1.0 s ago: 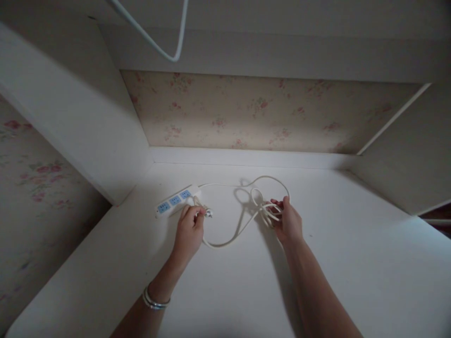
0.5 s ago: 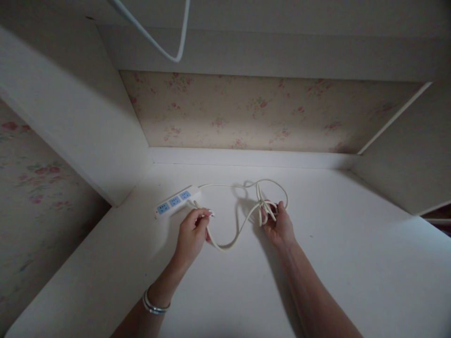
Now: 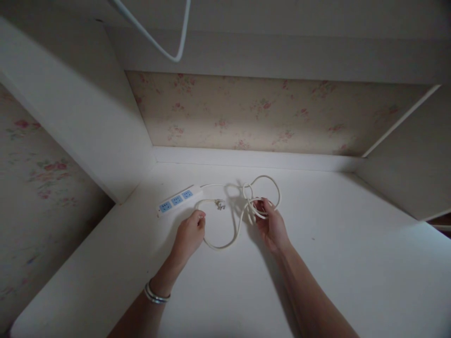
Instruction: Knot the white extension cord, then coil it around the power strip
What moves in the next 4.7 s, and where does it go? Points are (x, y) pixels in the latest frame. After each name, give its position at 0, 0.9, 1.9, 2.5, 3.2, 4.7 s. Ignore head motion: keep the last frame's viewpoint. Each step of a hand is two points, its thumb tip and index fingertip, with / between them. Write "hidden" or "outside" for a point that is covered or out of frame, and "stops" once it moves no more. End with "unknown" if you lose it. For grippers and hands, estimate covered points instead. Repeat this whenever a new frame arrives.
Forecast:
white extension cord with power strip: (241, 216) (224, 217) (220, 218) (219, 216) (221, 217) (220, 211)
left hand: (202, 219)/(206, 218) (221, 220)/(224, 224) (213, 218)/(217, 222) (211, 217)/(216, 214) (210, 218)/(214, 215) (213, 216)/(216, 211)
right hand: (265, 200)/(262, 200) (243, 213)/(249, 203) (243, 214)/(242, 210) (268, 211)/(255, 210) (289, 201)/(282, 205) (222, 231)/(222, 228)

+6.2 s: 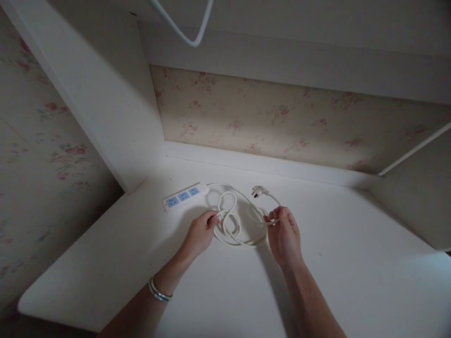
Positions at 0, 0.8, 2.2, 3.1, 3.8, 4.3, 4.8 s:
white extension cord with power strip: (227, 217) (228, 223) (230, 223) (231, 221) (229, 229) (228, 234) (235, 221)
left hand: (217, 216)/(221, 218) (214, 208)/(214, 206) (217, 226)/(219, 204) (219, 211)/(218, 202) (228, 223)/(228, 208) (226, 216)/(224, 215) (237, 225)/(241, 221)
right hand: (284, 209)/(279, 214) (336, 220)/(327, 223) (291, 213)/(298, 213) (275, 211)/(277, 210) (234, 239)/(233, 228) (233, 236)/(229, 239) (247, 218)/(241, 218)

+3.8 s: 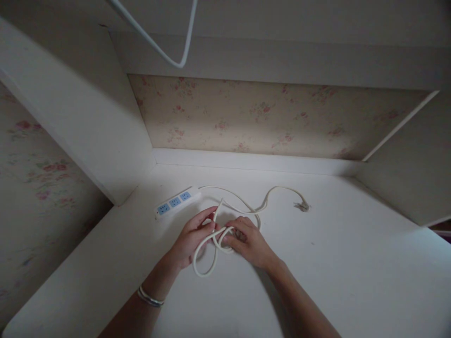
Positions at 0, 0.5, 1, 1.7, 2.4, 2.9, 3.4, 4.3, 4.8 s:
white extension cord with power strip: (219, 230) (218, 235) (225, 221) (211, 223) (217, 221) (221, 220) (228, 223) (235, 225) (236, 222)
left hand: (216, 224)/(217, 210) (215, 218)/(214, 217) (226, 226)/(230, 221) (195, 204)/(197, 206) (206, 214)/(194, 201) (219, 225)/(223, 219) (217, 231)/(214, 232) (216, 242)/(217, 254) (221, 229)/(229, 227)
right hand: (225, 240)/(223, 229) (222, 237)/(220, 240) (236, 217)/(231, 218) (254, 215)/(252, 215) (235, 221)/(231, 216) (230, 221)/(225, 223) (243, 211)/(239, 219) (249, 208)/(246, 208) (242, 212)/(237, 210)

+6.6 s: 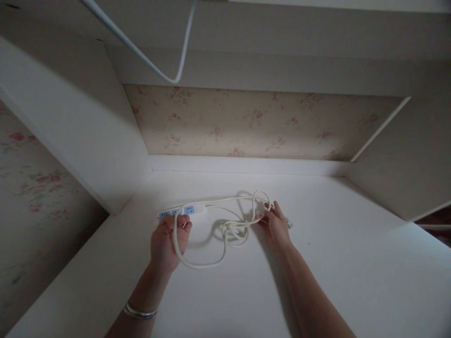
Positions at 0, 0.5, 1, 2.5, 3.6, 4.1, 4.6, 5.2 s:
white extension cord with power strip: (229, 225) (232, 227) (232, 235) (229, 236) (238, 238) (224, 221) (223, 219) (213, 228)
left hand: (177, 221)/(172, 228) (189, 228)/(189, 237) (215, 231)/(220, 227) (196, 217)/(202, 223) (228, 263)/(239, 264) (210, 225)/(209, 230) (204, 223)/(207, 218) (205, 229)/(207, 224)
right hand: (263, 210)/(273, 199) (270, 214)/(279, 203) (261, 215)/(260, 197) (239, 217)/(239, 206) (328, 178)/(321, 182) unknown

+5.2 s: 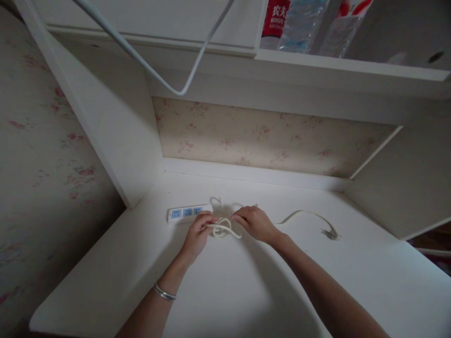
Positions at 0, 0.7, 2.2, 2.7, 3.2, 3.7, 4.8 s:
white extension cord with power strip: (223, 225) (228, 212) (243, 229) (241, 229) (243, 233) (243, 228) (244, 237)
left hand: (216, 226)/(217, 222) (185, 220)/(187, 228) (241, 238)/(245, 232) (239, 237)/(237, 239) (241, 239)/(234, 246) (233, 228)/(234, 239) (249, 271)/(249, 278)
right hand: (232, 217)/(232, 222) (310, 202)/(303, 210) (259, 228)/(255, 233) (258, 231)/(255, 230) (244, 236)/(244, 250) (263, 222)/(259, 232) (266, 218)/(260, 227)

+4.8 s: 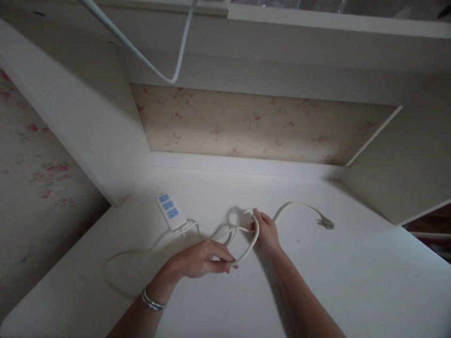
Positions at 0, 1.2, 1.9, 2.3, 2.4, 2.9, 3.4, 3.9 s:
white extension cord with power strip: (231, 231) (223, 231) (226, 223) (220, 227) (221, 229) (226, 234) (224, 224) (216, 222)
left hand: (232, 267)/(234, 274) (231, 238)/(228, 238) (207, 237)/(203, 235) (197, 224)/(206, 217) (198, 225)/(208, 220) (218, 232)/(225, 223) (212, 222)/(214, 220) (197, 213)/(202, 213)
right hand: (255, 210)/(249, 220) (233, 222)/(228, 231) (267, 207)/(263, 209) (264, 206)/(260, 209) (264, 205)/(259, 210) (248, 213)/(242, 221) (255, 209)/(247, 214) (252, 219)/(254, 211)

